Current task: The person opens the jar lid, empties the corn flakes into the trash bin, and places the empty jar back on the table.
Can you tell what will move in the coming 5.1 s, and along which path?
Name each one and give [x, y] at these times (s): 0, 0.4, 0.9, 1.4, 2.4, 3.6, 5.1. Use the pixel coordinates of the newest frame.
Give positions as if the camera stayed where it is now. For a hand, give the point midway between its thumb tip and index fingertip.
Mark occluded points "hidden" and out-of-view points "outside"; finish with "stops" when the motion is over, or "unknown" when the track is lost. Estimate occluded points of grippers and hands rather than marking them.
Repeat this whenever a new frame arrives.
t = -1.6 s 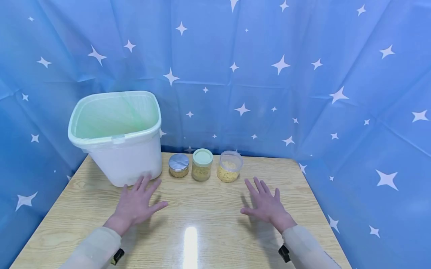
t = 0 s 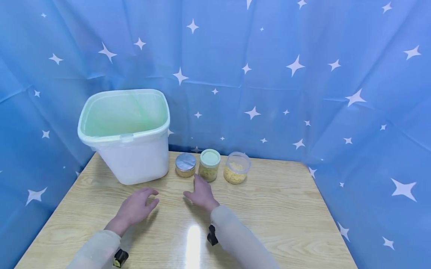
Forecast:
small clear jar: [185, 169] [185, 169] [185, 169] [180, 170] [181, 180] [203, 199] [204, 198]
silver metal jar lid: [185, 161] [185, 161] [185, 161] [179, 163] [179, 174] [196, 193] [198, 192]
left hand: [163, 197] [165, 196] [162, 197] [160, 197] [168, 189] [208, 195] [208, 190]
right hand: [195, 183] [193, 176] [190, 172] [187, 171] [185, 180] [205, 199] [206, 199]

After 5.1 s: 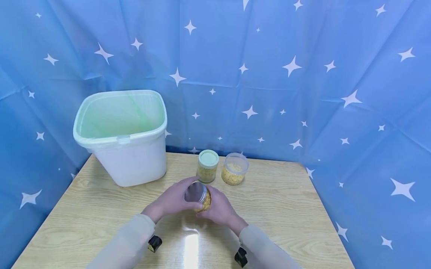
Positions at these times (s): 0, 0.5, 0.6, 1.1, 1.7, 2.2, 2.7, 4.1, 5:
left hand: [206, 191] [205, 199] [206, 197] [206, 193] [202, 199] [206, 192] [207, 187] [207, 199] [206, 200]

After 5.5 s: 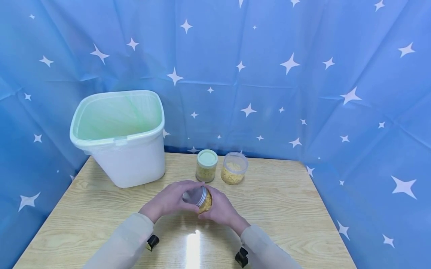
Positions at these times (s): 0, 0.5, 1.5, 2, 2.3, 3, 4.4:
silver metal jar lid: [195, 197] [193, 194] [172, 191] [156, 198] [149, 199] [143, 201] [138, 204]
left hand: [207, 197] [206, 195] [184, 192] [166, 198] [159, 200] [149, 196] [140, 203]

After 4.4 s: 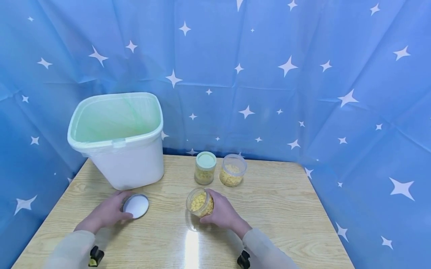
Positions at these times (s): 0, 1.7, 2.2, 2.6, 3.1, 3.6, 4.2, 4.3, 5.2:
small clear jar: [200, 203] [192, 161] [194, 140] [196, 123] [187, 113] [180, 109] [174, 108] stops
white trash bin with green rim: [119, 143] [120, 143] [124, 145] [133, 147] [140, 148] stops
left hand: [138, 205] [92, 143] [93, 147] [101, 147] [111, 145] [111, 146] stops
right hand: [207, 205] [200, 164] [201, 142] [204, 128] [197, 118] [192, 114] [187, 108] stops

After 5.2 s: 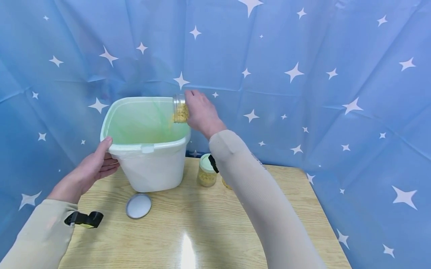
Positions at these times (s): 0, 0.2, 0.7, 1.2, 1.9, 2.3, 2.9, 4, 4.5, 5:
small clear jar: [181, 108] [180, 108] [179, 109] [177, 110] [175, 111] [175, 112] [173, 114] [198, 106] [226, 120] [241, 138]
right hand: [192, 108] [192, 107] [191, 105] [189, 105] [188, 107] [187, 108] [185, 105] [210, 107] [232, 123] [247, 140]

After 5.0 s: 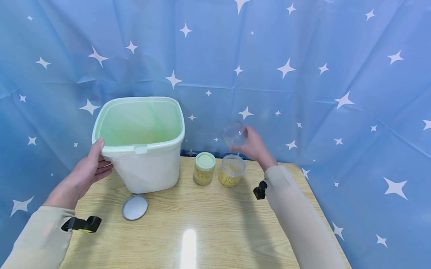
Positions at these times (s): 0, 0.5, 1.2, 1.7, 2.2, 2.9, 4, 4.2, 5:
small clear jar: [235, 135] [259, 155] [269, 181] [271, 187] stops
right hand: [241, 137] [265, 156] [276, 183] [277, 190] unknown

